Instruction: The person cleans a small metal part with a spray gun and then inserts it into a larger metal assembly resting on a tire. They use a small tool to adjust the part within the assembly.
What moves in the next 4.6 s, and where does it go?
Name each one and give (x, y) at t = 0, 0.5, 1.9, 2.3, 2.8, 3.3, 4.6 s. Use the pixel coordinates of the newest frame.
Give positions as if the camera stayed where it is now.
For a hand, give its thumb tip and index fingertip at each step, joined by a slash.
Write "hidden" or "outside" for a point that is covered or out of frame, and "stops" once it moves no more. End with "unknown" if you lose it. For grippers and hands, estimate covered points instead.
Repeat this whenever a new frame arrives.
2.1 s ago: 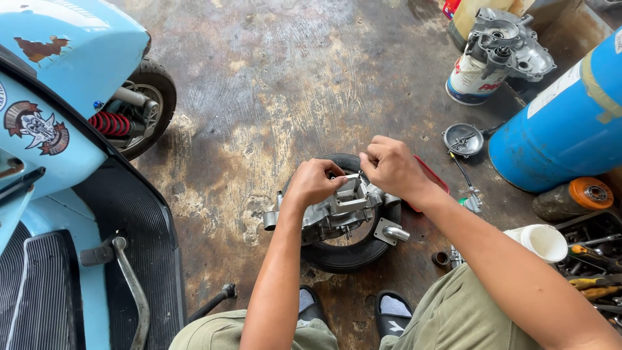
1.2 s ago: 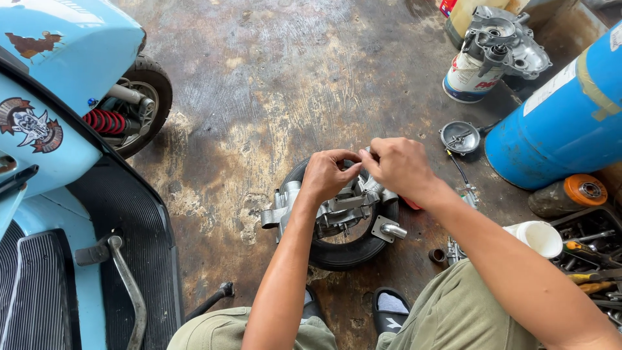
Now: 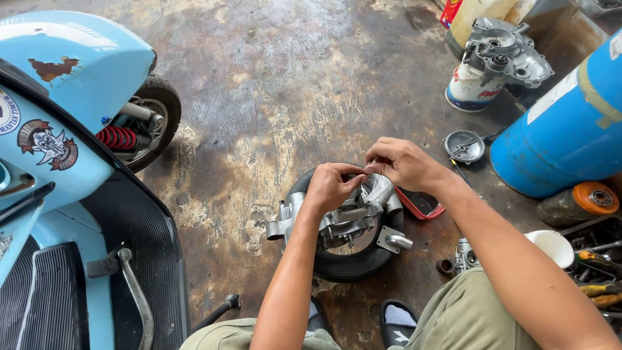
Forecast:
small hex key: (372, 167) (364, 172) (365, 167) (370, 169) (357, 182) (357, 179) (362, 166)
left hand: (360, 180)/(364, 174) (359, 178)/(364, 171) (359, 179)/(363, 173) (358, 181)/(362, 171) (337, 169)/(339, 164) (338, 170)/(341, 167) (338, 166)/(342, 173)
right hand: (368, 166)/(368, 162) (370, 174)/(361, 164) (368, 163)/(357, 149) (364, 167)/(362, 161) (360, 164)/(375, 165) (360, 164)/(377, 170) (364, 163)/(357, 163)

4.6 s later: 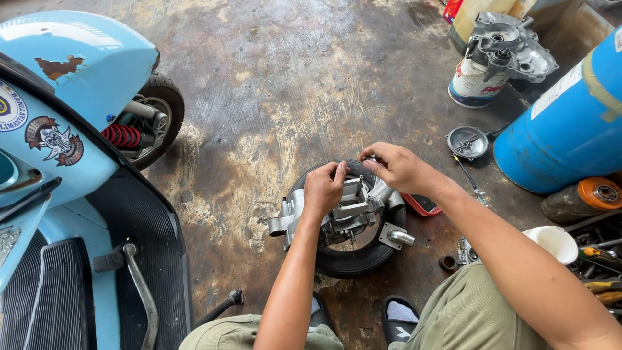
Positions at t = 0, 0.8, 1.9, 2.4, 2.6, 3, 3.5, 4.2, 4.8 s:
small hex key: (367, 165) (364, 176) (365, 170) (362, 179) (359, 180) (359, 182) (359, 180) (350, 183) (359, 175)
right hand: (370, 162)/(362, 162) (367, 175)/(364, 176) (369, 172)/(368, 163) (369, 173)/(375, 164) (367, 179)/(367, 167) (393, 188)/(366, 172) (390, 182)/(365, 173) (351, 190)/(359, 174) (351, 158)/(348, 152)

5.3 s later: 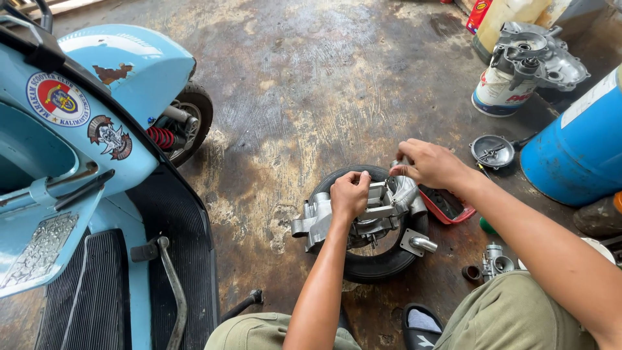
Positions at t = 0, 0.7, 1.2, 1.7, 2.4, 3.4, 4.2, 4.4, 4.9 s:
small hex key: (392, 175) (386, 185) (385, 183) (387, 183) (384, 165) (385, 173) (387, 180) stops
right hand: (391, 171)/(401, 160) (415, 202)/(392, 179) (381, 196)/(390, 176) (377, 156)/(378, 152) (384, 171)/(377, 154) (386, 174)/(383, 167) (386, 176)/(392, 170) stops

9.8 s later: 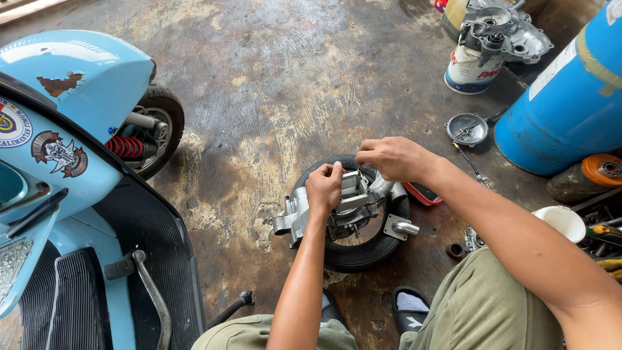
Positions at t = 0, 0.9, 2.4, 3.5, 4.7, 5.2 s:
left hand: (340, 165)/(345, 173) (340, 166)/(345, 174) (336, 165)/(339, 177) (358, 211)/(340, 185) stops
right hand: (365, 162)/(364, 162) (367, 163)/(361, 167) (368, 176)/(366, 166) (336, 159)/(359, 159) (372, 174)/(386, 179) (390, 170)/(363, 160)

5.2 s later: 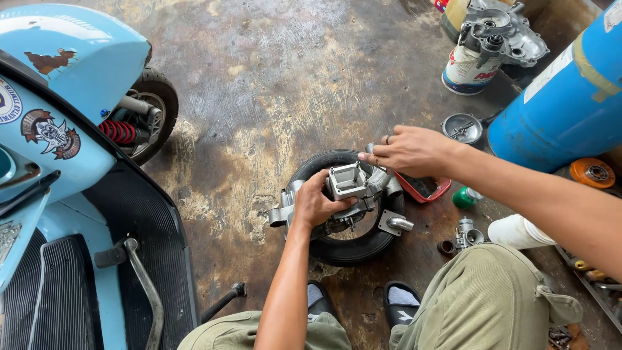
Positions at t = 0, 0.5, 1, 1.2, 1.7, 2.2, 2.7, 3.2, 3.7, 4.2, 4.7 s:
small hex key: (358, 167) (360, 163) (362, 159) (360, 154) (357, 166) (359, 164) (361, 162) (365, 159) (364, 167) (365, 157) (369, 157)
right hand: (390, 164)/(363, 153) (342, 168)/(362, 158) (355, 149)/(350, 142) (359, 157)/(355, 140) (391, 178)/(369, 162) (361, 181)/(365, 161) (352, 144)/(351, 145) (380, 169)/(371, 159) (377, 187)/(364, 167) (353, 141)/(358, 138) (366, 158)/(379, 141)

